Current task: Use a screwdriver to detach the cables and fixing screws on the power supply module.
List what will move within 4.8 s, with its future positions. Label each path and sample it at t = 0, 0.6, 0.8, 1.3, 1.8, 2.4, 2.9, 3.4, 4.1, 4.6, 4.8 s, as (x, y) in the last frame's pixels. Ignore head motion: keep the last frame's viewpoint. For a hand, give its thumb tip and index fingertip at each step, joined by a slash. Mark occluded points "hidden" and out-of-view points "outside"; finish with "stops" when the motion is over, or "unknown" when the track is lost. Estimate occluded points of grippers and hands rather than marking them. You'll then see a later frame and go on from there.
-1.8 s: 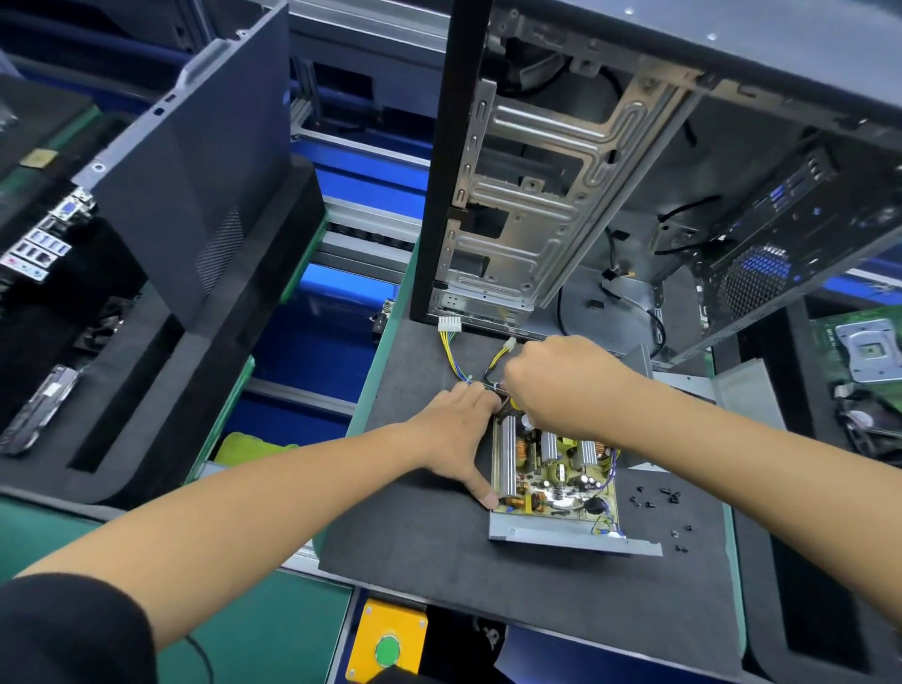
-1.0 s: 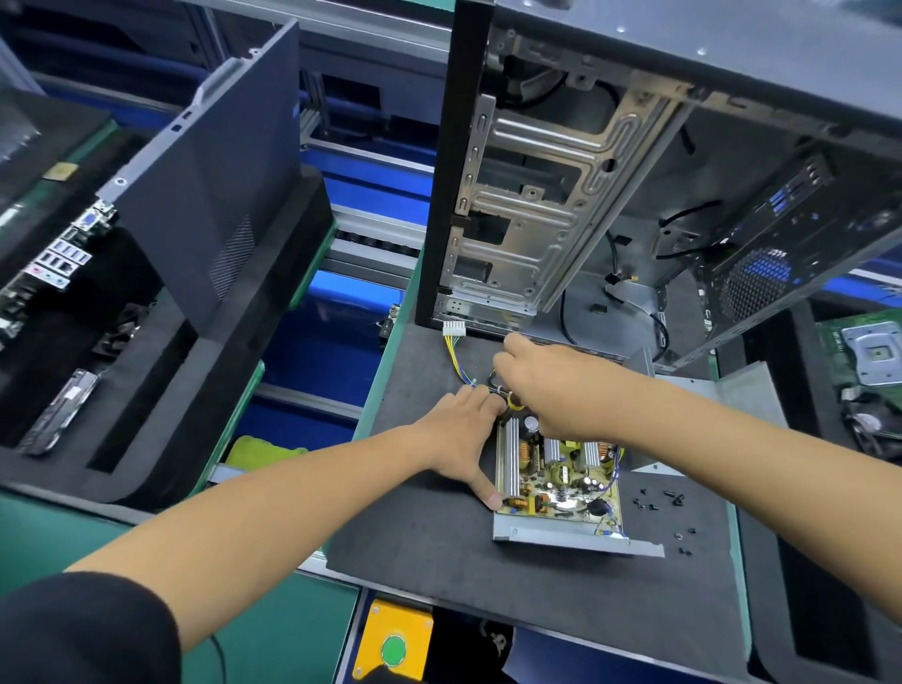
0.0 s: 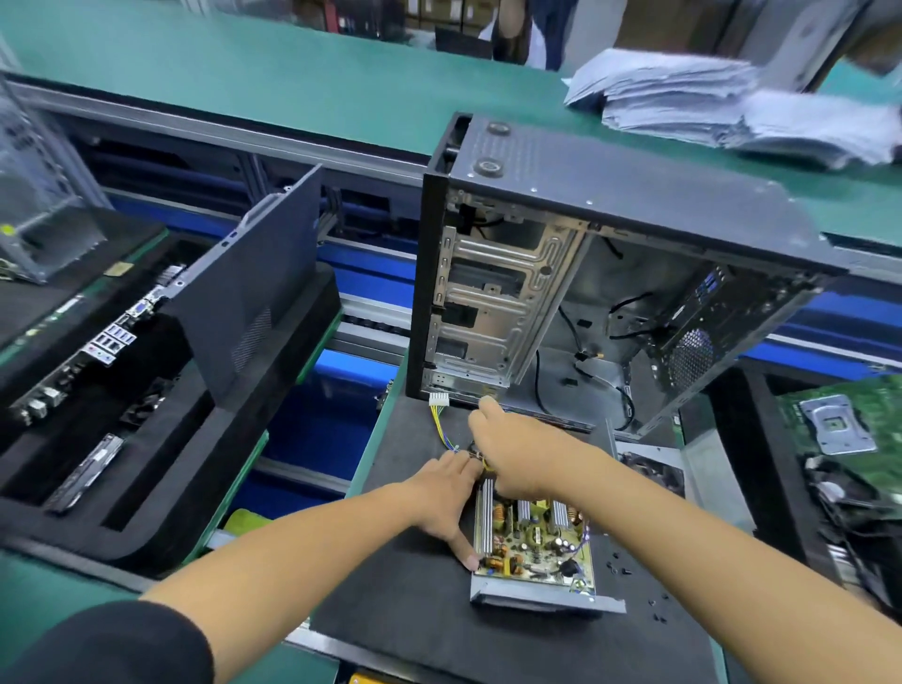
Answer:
yellow and black screwdriver: (488, 467) (488, 464) (488, 463) (487, 461) (491, 463) (488, 464) (486, 465) (493, 459) (508, 440) (572, 445) (629, 469)
left hand: (478, 562)/(478, 466) (475, 563)/(480, 458) (476, 563)/(479, 467) (476, 563)/(480, 465) (477, 564)/(480, 467) (477, 484)/(475, 483) (477, 487)/(474, 481) (480, 487)/(475, 479) (476, 485)/(475, 483) (534, 423)/(542, 432) (616, 478)/(590, 477)
right hand: (498, 460)/(484, 444) (470, 447)/(472, 428) (484, 445)/(475, 434) (492, 449)/(489, 434) (495, 455)/(490, 438) (481, 439)/(501, 442) (476, 436)/(496, 439) (495, 444)/(501, 440) (510, 431)/(505, 428) (583, 434)/(577, 433) (652, 481)/(657, 477)

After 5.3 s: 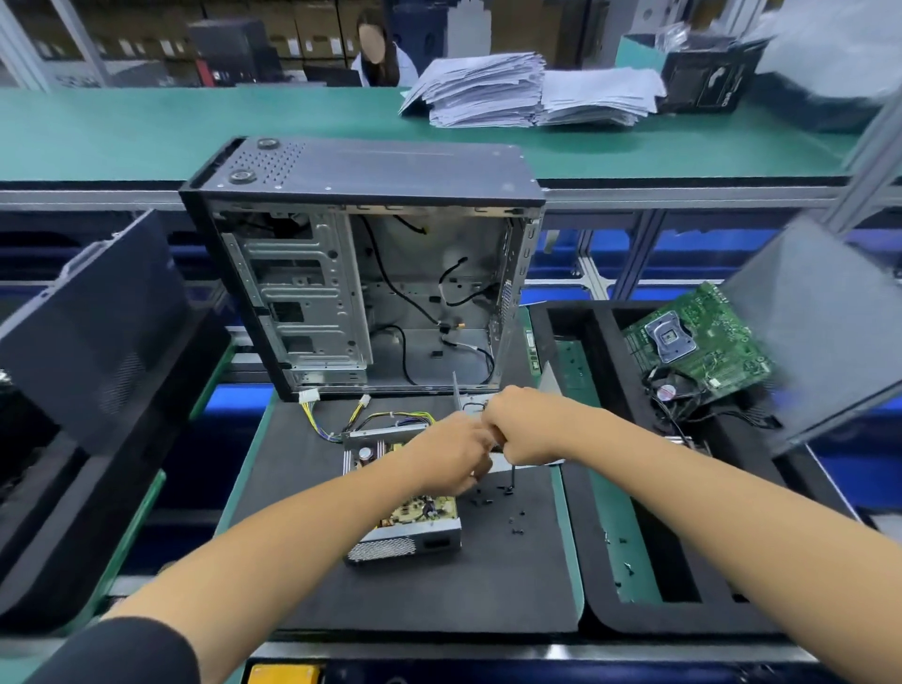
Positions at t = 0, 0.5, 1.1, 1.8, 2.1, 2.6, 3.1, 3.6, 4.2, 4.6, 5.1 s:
yellow and black screwdriver: (512, 463) (527, 462) (524, 451) (411, 344) (401, 345) (402, 348) (421, 346) (438, 344) (439, 353) (447, 353) (454, 357)
left hand: (474, 470)/(476, 472) (465, 467)/(463, 480) (485, 471)/(481, 475) (388, 386)/(399, 383) (381, 389)/(386, 386) (385, 391)/(392, 391) (393, 390)/(413, 393) (406, 388)/(428, 388) (412, 404)/(427, 396) (426, 400)/(436, 399) (416, 404)/(432, 395)
right hand: (517, 433)/(515, 440) (530, 434)/(525, 441) (522, 425)/(524, 431) (407, 332)/(412, 336) (401, 321)/(408, 328) (403, 328)/(410, 335) (428, 318)/(426, 323) (445, 315)/(448, 318) (444, 330)/(446, 332) (450, 326)/(452, 328) (453, 338)/(457, 339)

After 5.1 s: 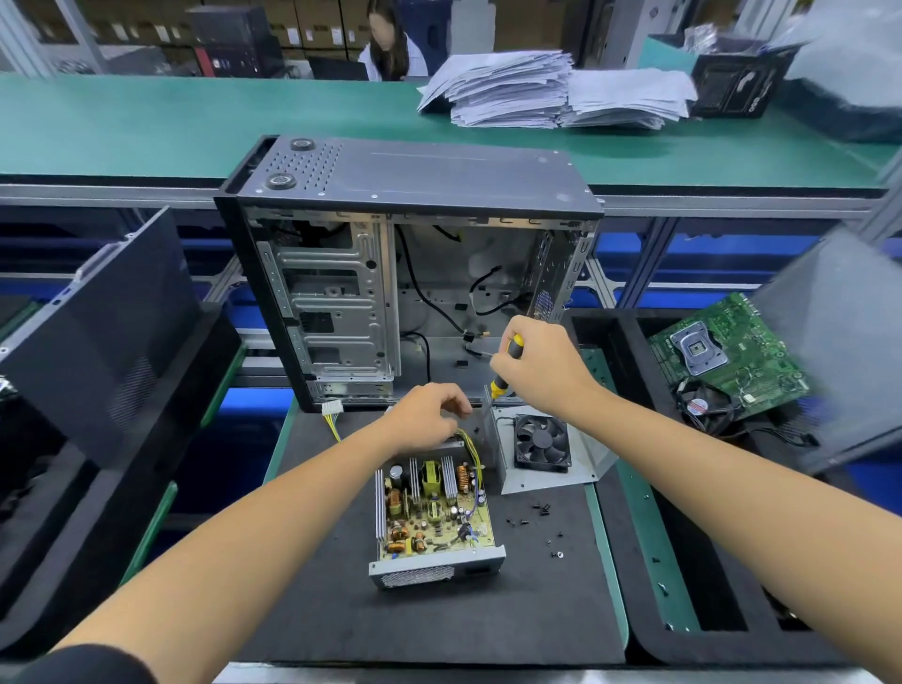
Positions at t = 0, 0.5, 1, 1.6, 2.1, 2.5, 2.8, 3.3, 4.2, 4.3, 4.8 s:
yellow and black screwdriver: (502, 377) (502, 403) (494, 421) (494, 425) (494, 428) (495, 426) (490, 426) (481, 443) (494, 444) stops
left hand: (452, 421)/(468, 411) (481, 454)/(471, 441) (491, 472)/(468, 443) (480, 465)/(473, 440) (479, 457)/(469, 444) (478, 462)/(473, 446) (476, 460)/(466, 432) (467, 465)/(467, 433) (493, 461)/(468, 446) (490, 464)/(469, 448) (463, 457)/(472, 450)
right hand: (500, 356)/(505, 358) (494, 391)/(499, 391) (491, 407)/(493, 406) (485, 415)/(490, 410) (494, 418)/(495, 413) (491, 421)/(496, 416) (486, 417)/(489, 415) (483, 432)/(476, 426) (486, 430)/(501, 421) (487, 432)/(502, 422) (491, 431)/(514, 426)

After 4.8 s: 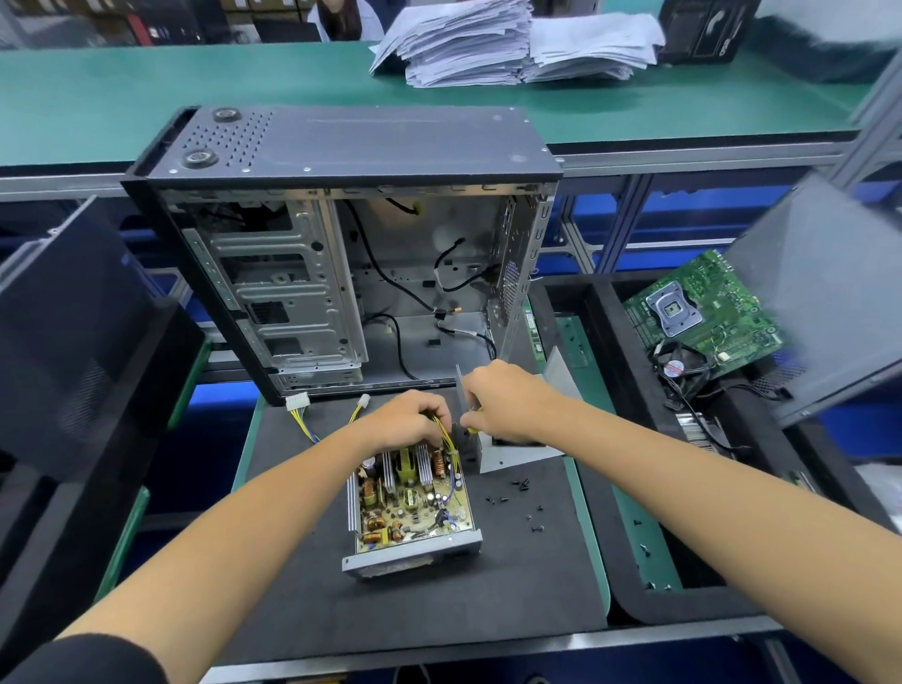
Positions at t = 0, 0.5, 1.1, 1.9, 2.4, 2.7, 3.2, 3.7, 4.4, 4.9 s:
yellow and black screwdriver: (471, 429) hidden hidden (453, 375) (451, 373) (446, 371) (426, 360) (301, 455) (304, 503) (324, 509)
left hand: (437, 441)/(446, 433) (439, 412)/(444, 420) (437, 410)/(440, 417) (444, 414)/(447, 412) (432, 413)/(438, 403) (428, 410)/(437, 402) (400, 416)/(407, 404) (326, 512)/(322, 510) (344, 539)/(336, 545) (353, 543)/(350, 543)
right hand: (463, 413)/(486, 406) (454, 392)/(466, 385) (452, 388)/(459, 382) (450, 356)/(461, 359) (447, 354)/(461, 360) (444, 350)/(458, 357) (414, 333)/(437, 340) (271, 455)/(306, 449) (281, 505)/(298, 504) (307, 511)/(324, 512)

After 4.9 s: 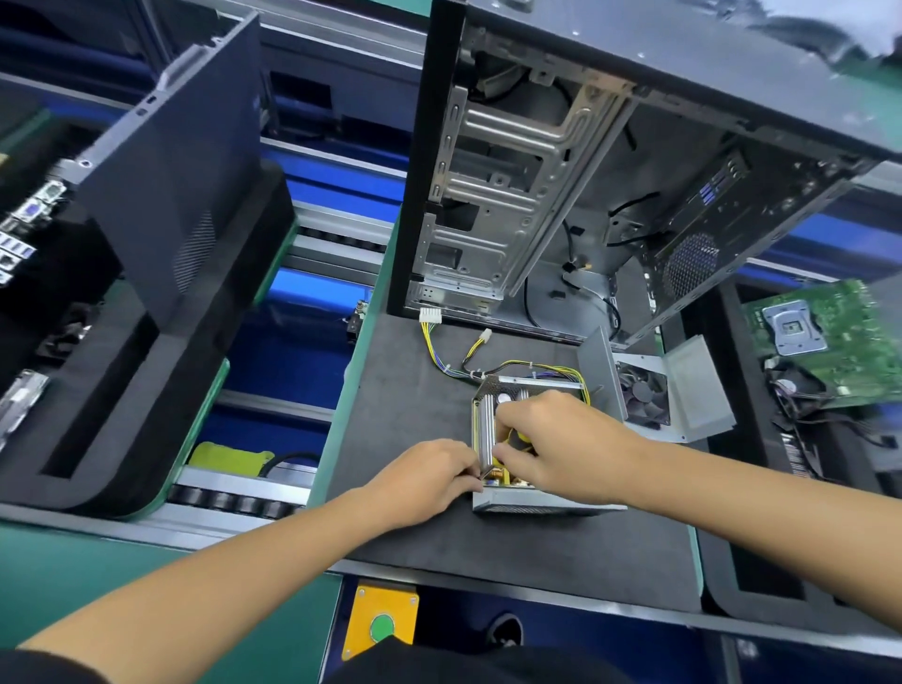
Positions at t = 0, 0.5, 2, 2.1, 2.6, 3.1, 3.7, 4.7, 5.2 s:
yellow and black screwdriver: (510, 443) (504, 449) (506, 453) (506, 451) (501, 463) stops
right hand: (492, 440)/(507, 445) (488, 441)/(504, 442) (493, 453)/(514, 447) (495, 452)/(512, 444) (491, 455)/(507, 439) (501, 461)/(512, 444) (514, 456)/(508, 444) (509, 449)/(517, 447) (509, 447)/(519, 447)

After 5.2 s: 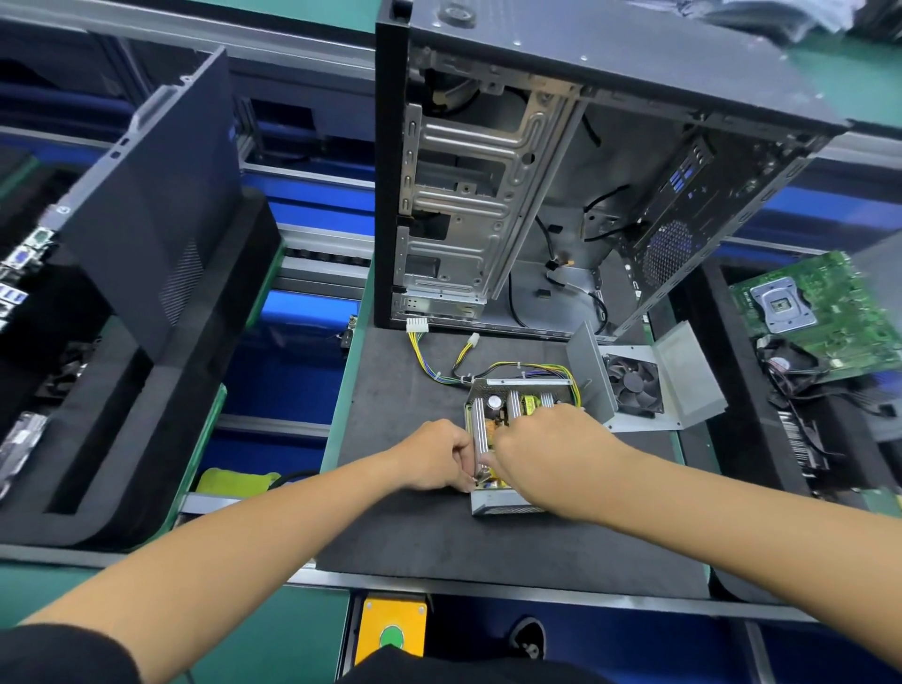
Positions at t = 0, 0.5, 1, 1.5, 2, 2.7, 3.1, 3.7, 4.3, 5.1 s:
yellow and black screwdriver: (489, 467) (490, 470) (494, 473) (497, 476) (503, 481) (478, 455) (481, 447) (613, 355) (686, 453) (684, 405)
left hand: (467, 487)/(463, 470) (467, 485)/(453, 470) (465, 484)/(459, 477) (465, 483)/(465, 471) (466, 486)/(465, 476) (456, 470)/(471, 460) (465, 465)/(476, 450) (550, 346)/(543, 359) (638, 377)/(620, 385) (612, 368)/(607, 377)
right hand: (498, 448)/(508, 447) (496, 452)/(497, 440) (497, 459)/(487, 437) (510, 456)/(493, 434) (501, 450)/(489, 433) (484, 462)/(481, 443) (473, 461)/(507, 448) (615, 369)/(627, 348) (673, 453)/(688, 458) (676, 427)/(706, 422)

